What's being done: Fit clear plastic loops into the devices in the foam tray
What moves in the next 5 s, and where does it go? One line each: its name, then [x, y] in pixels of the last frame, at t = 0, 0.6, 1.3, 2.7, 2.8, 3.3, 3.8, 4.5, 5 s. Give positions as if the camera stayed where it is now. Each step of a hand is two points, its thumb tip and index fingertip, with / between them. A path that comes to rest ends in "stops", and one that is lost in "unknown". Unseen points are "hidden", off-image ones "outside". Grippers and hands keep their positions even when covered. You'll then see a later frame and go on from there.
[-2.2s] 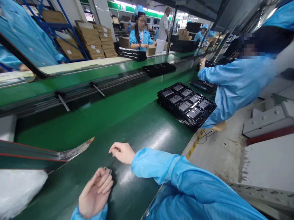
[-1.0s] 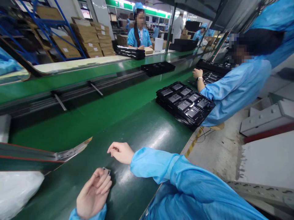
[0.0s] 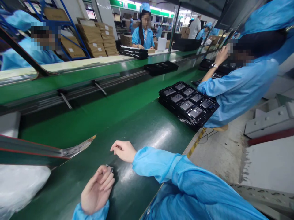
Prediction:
bunch of clear plastic loops: [109, 169] [109, 170] [106, 180] [109, 173] [108, 173] [107, 173] [106, 172] stops
left hand: [102, 172]/[103, 173] [102, 173]/[103, 174] [102, 173]/[108, 172] [107, 169]/[108, 166] [107, 170]/[108, 165] [111, 172]/[108, 165] stops
right hand: [115, 148]/[111, 151] [115, 149]/[111, 151] [116, 148]/[116, 149] [115, 160]/[112, 163] stops

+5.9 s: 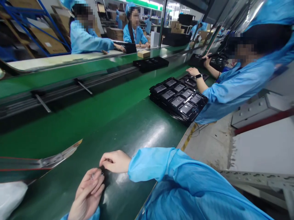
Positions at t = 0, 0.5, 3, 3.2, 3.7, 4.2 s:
bunch of clear plastic loops: [94, 177] hidden outside outside outside [120, 211]
left hand: [100, 178]/[97, 169] [99, 180]/[101, 173] outside outside/[120, 184] outside/[128, 188] [98, 202]/[127, 185]
right hand: [105, 163]/[101, 166] [109, 160]/[107, 162] unknown

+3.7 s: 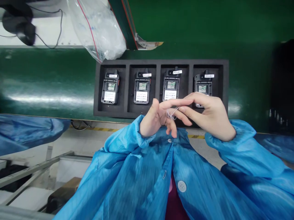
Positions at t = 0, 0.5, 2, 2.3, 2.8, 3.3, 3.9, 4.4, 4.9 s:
bunch of clear plastic loops: [170, 114] [171, 109] [183, 89] [183, 89] [183, 88] [188, 85] [169, 85] [173, 97] [151, 99]
clear plastic loop: hidden [192, 109] [202, 88] stops
left hand: [153, 94]/[191, 102] [166, 88]/[187, 100] [191, 104]/[201, 92] [191, 104]/[200, 92] [193, 104]/[200, 89] [197, 102]/[197, 86] [183, 97]/[190, 85] [170, 112]/[188, 87] [155, 94]/[166, 81]
right hand: [180, 108]/[179, 108] [198, 108]/[198, 108] [210, 85]/[211, 83] [217, 97]/[210, 91] [216, 98]/[209, 86] [217, 101]/[208, 93] [218, 98]/[207, 85] [198, 97]/[194, 90] [179, 89]/[180, 91]

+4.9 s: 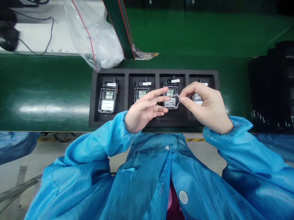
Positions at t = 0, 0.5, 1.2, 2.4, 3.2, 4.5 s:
bunch of clear plastic loops: [155, 108] [150, 85] [154, 94] [155, 90] [152, 86] [128, 111]
clear plastic loop: [174, 101] [169, 92] [169, 91] [170, 91] [170, 92] hidden
left hand: [159, 103]/[168, 90] [158, 98]/[168, 97] [159, 103]/[168, 96] [163, 102]/[167, 89] [160, 98]/[167, 91] [124, 113]/[150, 99]
right hand: [182, 98]/[183, 99] [174, 90]/[174, 91] [176, 89]/[174, 85] [183, 101]/[175, 93] [182, 100]/[175, 89] [136, 110]/[139, 106]

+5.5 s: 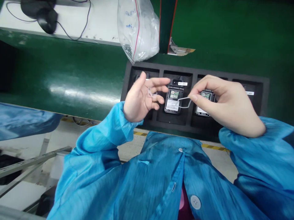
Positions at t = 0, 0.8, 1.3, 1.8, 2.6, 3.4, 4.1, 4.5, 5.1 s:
bunch of clear plastic loops: [151, 94] [156, 92] [157, 93] [158, 92] [158, 89] [160, 91] [139, 78] [147, 90] hidden
clear plastic loop: [184, 103] [174, 94] [174, 94] [174, 94] [174, 94] [175, 94] [184, 91] [184, 91] hidden
left hand: [143, 69]/[169, 85] [169, 108]/[171, 98] [170, 109]/[171, 98] [171, 109]/[169, 97] [171, 107]/[172, 90] [171, 106]/[169, 95] [163, 94]/[169, 89] [151, 98]/[170, 109] [135, 95]/[146, 132]
right hand: [192, 97]/[192, 99] [181, 88]/[181, 91] [187, 92]/[183, 89] [188, 106]/[178, 99] [188, 100]/[178, 91] [195, 106]/[186, 98] [221, 110]/[211, 101] [220, 109]/[212, 98] [168, 111]/[166, 111]

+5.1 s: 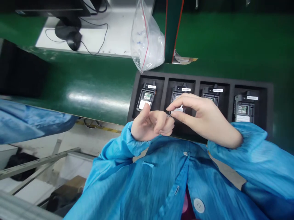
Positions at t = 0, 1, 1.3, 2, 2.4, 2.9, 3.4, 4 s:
bunch of clear plastic loops: hidden [139, 107] [117, 109] [128, 105] [130, 105] [129, 105] [128, 103] [131, 97]
clear plastic loop: hidden [159, 104] [145, 100] [146, 97] stops
left hand: [145, 99]/[153, 132] [118, 98]/[148, 94] [96, 98]/[126, 99] [145, 111]/[142, 98] [146, 113]/[145, 99] [146, 113]/[144, 99] [147, 111]/[142, 97] [148, 106]/[144, 93]
right hand: [173, 113]/[170, 113] [166, 97]/[168, 100] [150, 93]/[152, 97] [150, 92]/[154, 95] [150, 93]/[154, 94] [156, 99]/[151, 99] [157, 100]/[151, 96] [158, 99]/[150, 94]

